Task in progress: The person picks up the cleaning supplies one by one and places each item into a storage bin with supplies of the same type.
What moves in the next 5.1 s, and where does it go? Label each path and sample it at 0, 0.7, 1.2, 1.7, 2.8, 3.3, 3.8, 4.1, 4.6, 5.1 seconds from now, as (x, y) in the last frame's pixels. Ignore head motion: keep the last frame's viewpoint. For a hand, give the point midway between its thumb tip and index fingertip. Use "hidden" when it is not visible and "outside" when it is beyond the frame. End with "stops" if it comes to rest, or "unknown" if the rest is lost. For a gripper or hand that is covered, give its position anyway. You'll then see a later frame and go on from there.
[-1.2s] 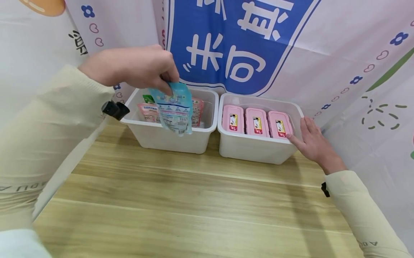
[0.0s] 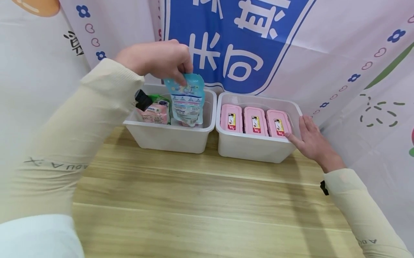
light blue refill pouch: (187, 100) (187, 98) (186, 102) (188, 107) (187, 114) (186, 117) (186, 118) (186, 119) (186, 120) hidden
left hand: (182, 85) (183, 82) (183, 87) (185, 94) (184, 105) (182, 109) (181, 112) stops

